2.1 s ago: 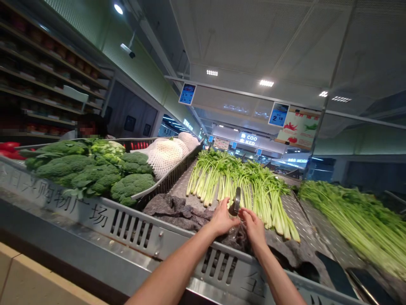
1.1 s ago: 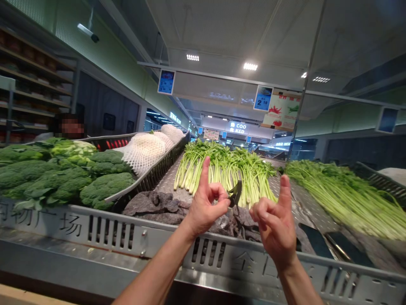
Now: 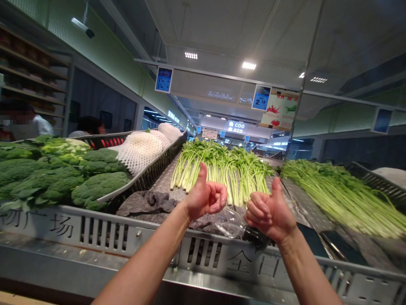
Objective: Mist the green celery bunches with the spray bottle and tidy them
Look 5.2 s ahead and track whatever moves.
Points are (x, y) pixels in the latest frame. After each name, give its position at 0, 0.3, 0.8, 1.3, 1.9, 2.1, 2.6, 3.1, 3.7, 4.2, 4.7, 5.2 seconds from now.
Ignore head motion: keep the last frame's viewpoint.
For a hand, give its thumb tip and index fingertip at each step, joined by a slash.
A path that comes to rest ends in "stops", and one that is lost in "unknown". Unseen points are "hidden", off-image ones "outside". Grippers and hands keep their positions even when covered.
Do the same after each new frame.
clear spray bottle with black trigger head: (235, 225) (235, 225) (235, 225) (247, 226) (224, 195) (236, 199) (239, 150) (252, 176) (286, 223) (279, 224) (277, 222) (268, 212)
left hand: (203, 162)/(222, 203) (209, 167)/(229, 208) (217, 169)/(232, 208) (251, 237)/(246, 207) (230, 192)/(225, 192) (239, 201)/(229, 189) unknown
right hand: (278, 178)/(271, 212) (272, 181)/(269, 219) (270, 180)/(267, 214) (271, 181)/(264, 195) (249, 191)/(248, 187) (233, 191)/(235, 186) (241, 139)/(241, 139) (250, 163)/(249, 166) (282, 206)/(287, 208) (270, 210)/(274, 209) (272, 210)/(272, 203) (265, 197)/(267, 190)

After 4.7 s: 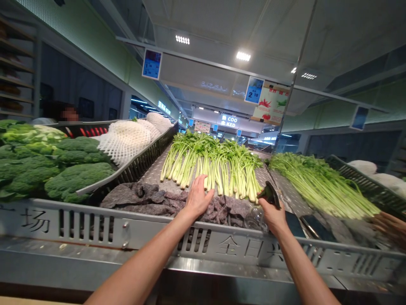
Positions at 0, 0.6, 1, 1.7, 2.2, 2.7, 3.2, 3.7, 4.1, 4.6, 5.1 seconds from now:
clear spray bottle with black trigger head: (263, 209) (255, 200) (250, 201) (244, 201) (249, 203) (247, 205) (243, 204) (234, 193) (224, 195) (212, 192) (201, 186)
left hand: (211, 189)/(208, 177) (209, 187)/(206, 174) (209, 187)/(205, 175) (210, 186)/(206, 172) (203, 179)/(199, 168) (205, 182)/(201, 171) (204, 182)/(200, 172) (194, 177)/(191, 166) (196, 179)/(193, 168) (194, 178)/(190, 168) (174, 167)/(170, 158)
right hand: (259, 198)/(260, 192) (253, 187)/(255, 180) (249, 187)/(252, 181) (244, 188)/(247, 182) (248, 190)/(251, 184) (248, 191)/(250, 185) (243, 192)/(244, 185) (234, 180)/(235, 174) (223, 184)/(225, 178) (212, 178)/(214, 172) (201, 172)/(203, 167)

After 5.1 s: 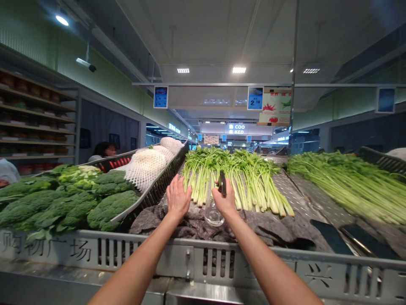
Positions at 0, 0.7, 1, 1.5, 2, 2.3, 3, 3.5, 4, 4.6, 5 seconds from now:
clear spray bottle with black trigger head: (218, 202) (210, 193) (215, 195) (224, 196) (234, 204) (241, 203) (246, 201) (251, 202) (251, 202) (256, 200) (258, 197)
left hand: (189, 187)/(185, 178) (192, 178)/(186, 170) (200, 179)/(195, 171) (201, 183)/(197, 175) (206, 186)/(201, 177) (206, 187)/(202, 177) (204, 186)/(200, 177) (206, 186)/(201, 177) (225, 197)/(224, 191) (236, 227)/(237, 218) (246, 241)/(250, 224)
right hand: (215, 188)/(216, 183) (208, 181)/(210, 173) (214, 182)/(215, 176) (223, 184)/(224, 179) (232, 190)/(233, 185) (239, 189)/(240, 183) (244, 189)/(244, 183) (248, 189)/(249, 182) (250, 189)/(251, 182) (256, 187)/(259, 180) (258, 186)/(260, 178)

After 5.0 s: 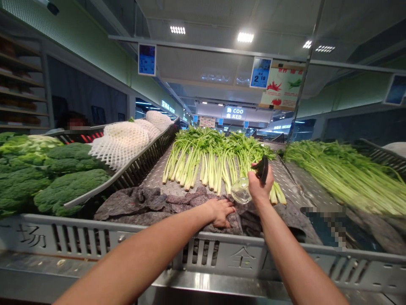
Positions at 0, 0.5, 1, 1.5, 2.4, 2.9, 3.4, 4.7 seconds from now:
clear spray bottle with black trigger head: (250, 184) (255, 194) (264, 197) (264, 198) (262, 199) (254, 191) (241, 192) (262, 194)
left hand: (231, 228)/(237, 210) (205, 169)/(204, 163) (212, 171)/(209, 161) (210, 170)/(207, 161) (209, 170)/(206, 161) (199, 167)/(195, 157) (199, 170)/(196, 160) (201, 171)/(198, 161)
right hand: (252, 172)/(255, 163) (256, 179)/(257, 172) (265, 183)/(268, 176) (265, 184)/(268, 176) (263, 184)/(265, 177) (255, 176)/(257, 168) (243, 178)/(245, 170) (265, 181)/(268, 173)

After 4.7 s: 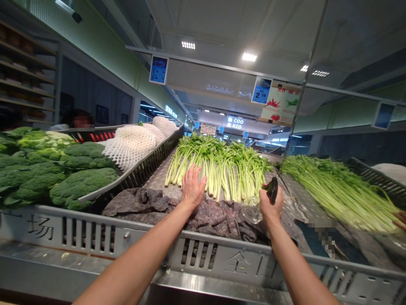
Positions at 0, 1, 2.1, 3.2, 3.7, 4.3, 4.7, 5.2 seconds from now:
clear spray bottle with black trigger head: (260, 203) (259, 203) (259, 203) (240, 202) (236, 198) (218, 196) (198, 185) (193, 186)
left hand: (204, 177)/(202, 168) (204, 177)/(202, 168) (205, 178)/(201, 169) (202, 176)/(200, 168) (201, 177)/(199, 168) (220, 198)/(219, 177) (204, 178)/(201, 177) (197, 178)/(194, 175)
right hand: (263, 190)/(266, 184) (261, 191)/(264, 183) (260, 191)/(263, 184) (241, 188)/(241, 182) (238, 183)/(239, 177) (215, 182)/(219, 171) (223, 178)/(229, 164) (236, 179)/(241, 172)

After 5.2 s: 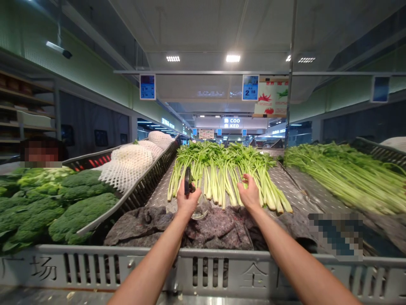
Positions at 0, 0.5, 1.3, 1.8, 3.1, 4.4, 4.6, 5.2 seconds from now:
clear spray bottle with black trigger head: (194, 198) (199, 194) (191, 195) (185, 195) (201, 198) (219, 199) (224, 195) (233, 196)
left hand: (198, 188)/(194, 186) (202, 186)/(203, 175) (195, 187)/(193, 176) (190, 186)/(184, 175) (205, 190)/(205, 178) (225, 191)/(226, 179) (228, 187)/(229, 176) (238, 187)/(237, 177)
right hand: (239, 182)/(242, 174) (233, 186)/(233, 176) (238, 186)/(236, 181) (238, 187)/(237, 181) (254, 186)/(252, 181) (254, 189)/(253, 183) (258, 186)/(258, 180) (270, 183)/(271, 176)

